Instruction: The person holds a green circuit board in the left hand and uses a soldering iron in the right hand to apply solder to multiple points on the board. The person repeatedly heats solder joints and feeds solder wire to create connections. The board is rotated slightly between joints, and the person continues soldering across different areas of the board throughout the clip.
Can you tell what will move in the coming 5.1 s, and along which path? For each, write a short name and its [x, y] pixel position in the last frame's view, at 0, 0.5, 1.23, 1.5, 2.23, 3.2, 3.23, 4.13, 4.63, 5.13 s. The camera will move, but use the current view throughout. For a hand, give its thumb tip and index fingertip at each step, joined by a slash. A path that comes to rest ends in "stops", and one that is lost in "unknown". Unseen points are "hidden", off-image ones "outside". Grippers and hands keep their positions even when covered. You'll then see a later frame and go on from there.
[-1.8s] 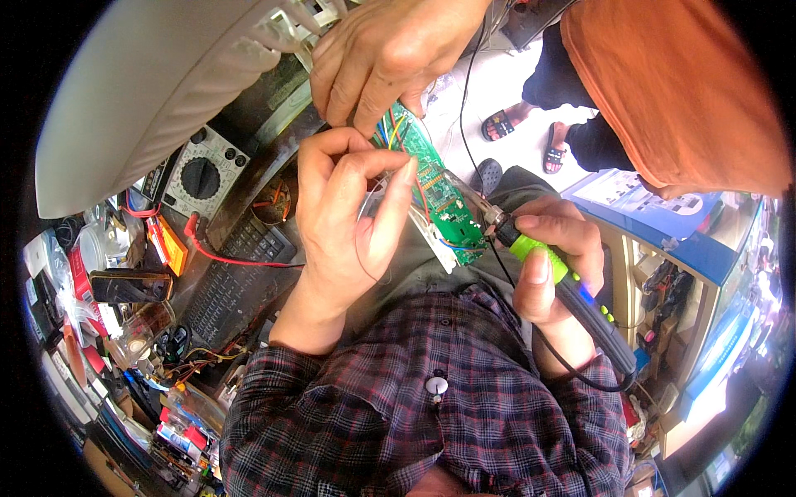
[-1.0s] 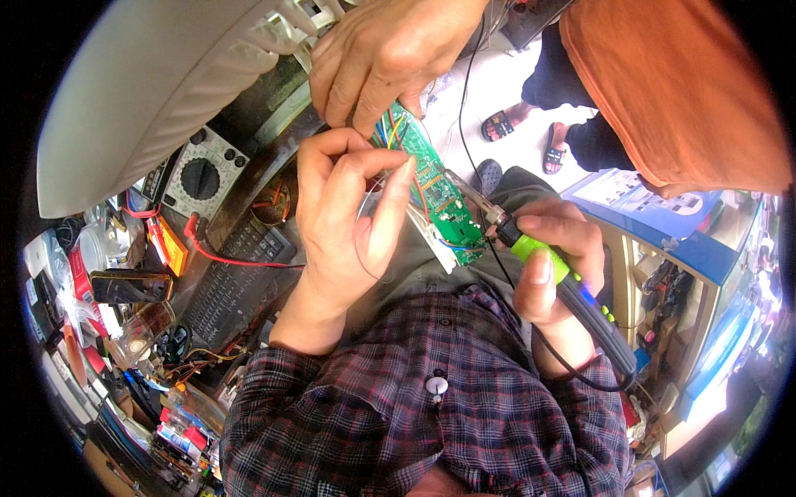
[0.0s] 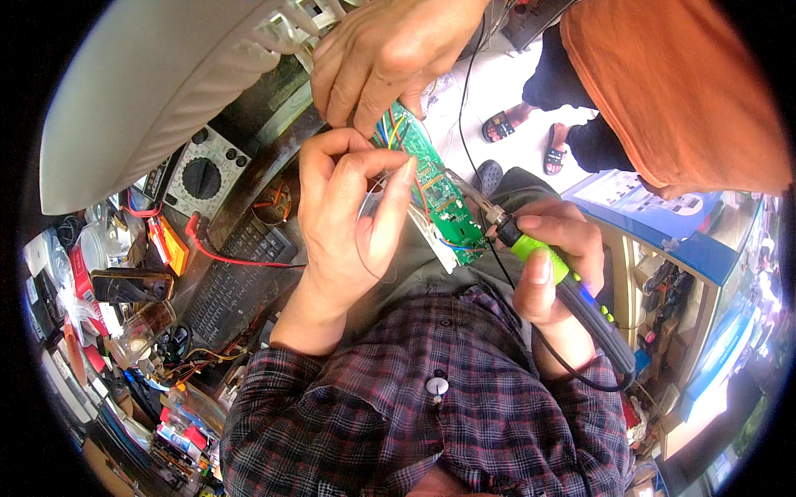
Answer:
green and black soldering iron: [526, 247] [529, 252] [523, 249] [523, 249] [524, 248] [520, 259] [517, 261] [511, 255] [510, 256] [512, 262]
right hand: [514, 252]/[532, 223] [517, 258]/[534, 227] [514, 251]/[526, 225] [514, 253]/[525, 226] [514, 251]/[528, 224] [511, 267]/[526, 233] [509, 267]/[524, 233] [505, 268]/[517, 230] [504, 270]/[516, 232] [505, 274]/[519, 236]

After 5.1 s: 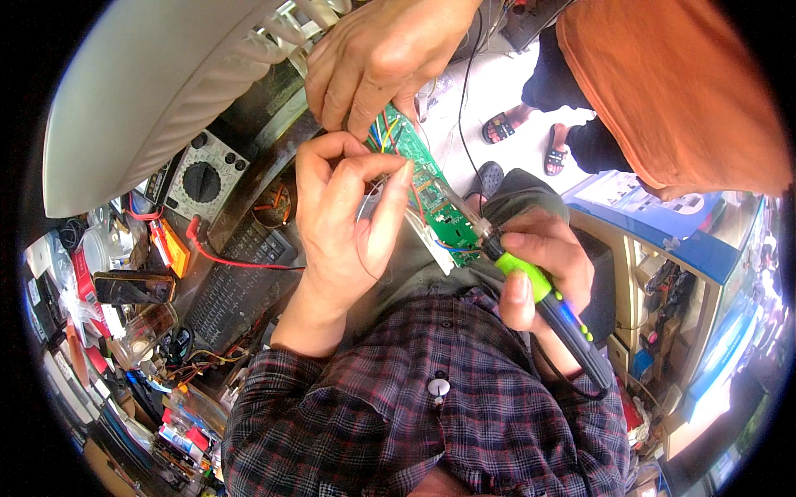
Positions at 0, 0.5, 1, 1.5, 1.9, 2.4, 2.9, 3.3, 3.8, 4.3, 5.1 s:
green and black soldering iron: [507, 262] [503, 261] [503, 258] [504, 263] [504, 260] [503, 259] [504, 260] [504, 259] [503, 261] [534, 252] [512, 252]
thin solder wire: [357, 219] [355, 218] [356, 218] [357, 219] [358, 219] [360, 220] [361, 220] [359, 219] [358, 218] [377, 273] [388, 290]
right hand: [501, 274]/[514, 236] [499, 277]/[512, 237] [496, 272]/[512, 232] [501, 280]/[516, 238] [500, 276]/[514, 235] [498, 275]/[513, 233] [499, 277]/[515, 236] [499, 276]/[515, 234] [497, 276]/[513, 236] [484, 278]/[504, 254] [475, 280]/[482, 253]

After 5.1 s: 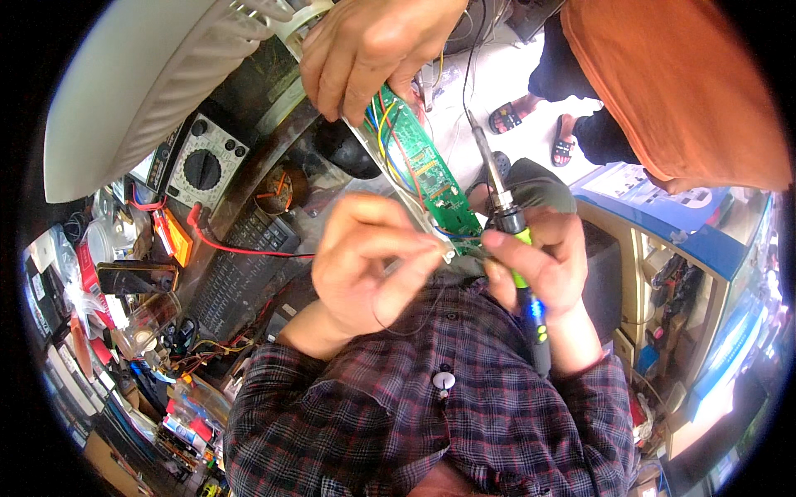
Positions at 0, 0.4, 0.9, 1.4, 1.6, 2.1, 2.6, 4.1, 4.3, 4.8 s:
green and black soldering iron: [515, 239] [552, 216] [533, 234] [515, 246] [513, 246] [505, 244] [504, 241] hidden [505, 245] [505, 244]
thin solder wire: [388, 276] [327, 210] [355, 207] [356, 203] [358, 203] [360, 204] stops
left hand: [432, 246]/[421, 235] [370, 170]/[356, 161] [392, 161]/[379, 150] [391, 158]/[383, 150] [394, 156]/[385, 148] stops
right hand: [478, 267]/[484, 239] [531, 237]/[546, 190] [521, 252]/[538, 211] [505, 262]/[519, 224] [502, 263]/[516, 225] [495, 259]/[508, 223] [493, 258]/[507, 221] unknown

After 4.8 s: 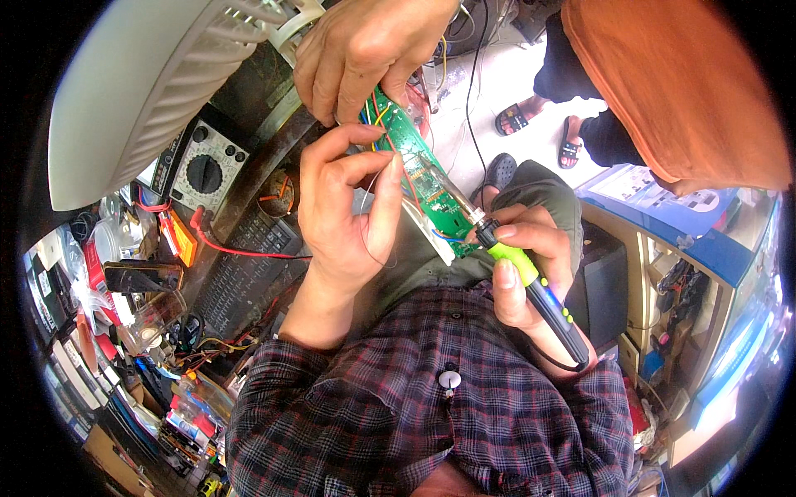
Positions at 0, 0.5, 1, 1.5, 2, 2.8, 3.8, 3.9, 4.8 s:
green and black soldering iron: [500, 250] [499, 252] [496, 252] [501, 264] [495, 254] [494, 252] [560, 289] [568, 302] [543, 268]
thin solder wire: [361, 209] [360, 209] [356, 208] [357, 208] [361, 208] [361, 209] [338, 233] [339, 243] [408, 300]
left hand: [391, 165]/[383, 154] [389, 164]/[381, 154] [387, 164]/[379, 156] [387, 164]/[380, 155] [391, 166]/[382, 155] [392, 165]/[383, 154] [372, 188]/[356, 183] [366, 200]/[355, 195] [442, 280]/[439, 273]
right hand: [486, 265]/[503, 227] [485, 268]/[502, 231] [482, 266]/[499, 228] [485, 279]/[501, 242] [480, 267]/[497, 234] [477, 265]/[496, 232] [530, 340]/[576, 290] [533, 361]/[583, 313] [505, 291]/[516, 267]

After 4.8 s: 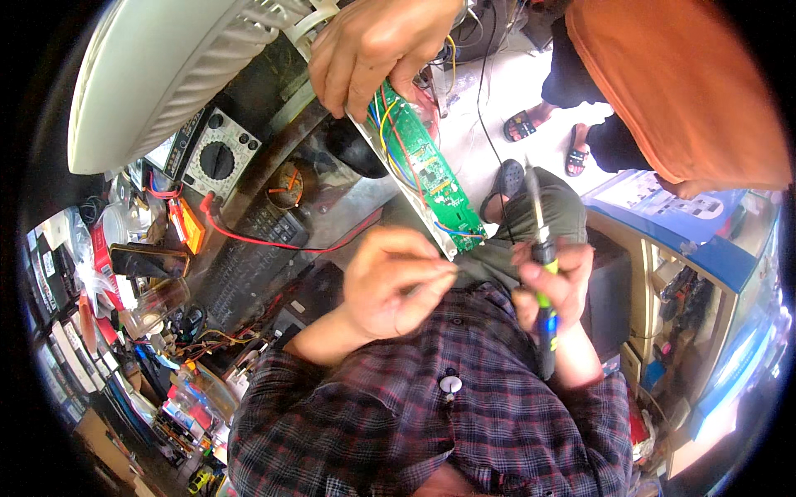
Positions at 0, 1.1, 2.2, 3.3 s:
green and black soldering iron: [545, 263] [525, 237] [484, 259] [480, 258]
thin solder wire: [410, 291] [382, 259] [352, 209] [355, 207]
left hand: [445, 273]/[442, 265] [411, 230]/[398, 227] [373, 166]/[364, 158] [378, 164]/[370, 156]
right hand: [507, 286]/[518, 262] [487, 255]/[506, 225] [463, 275]/[480, 238] [456, 266]/[473, 233]

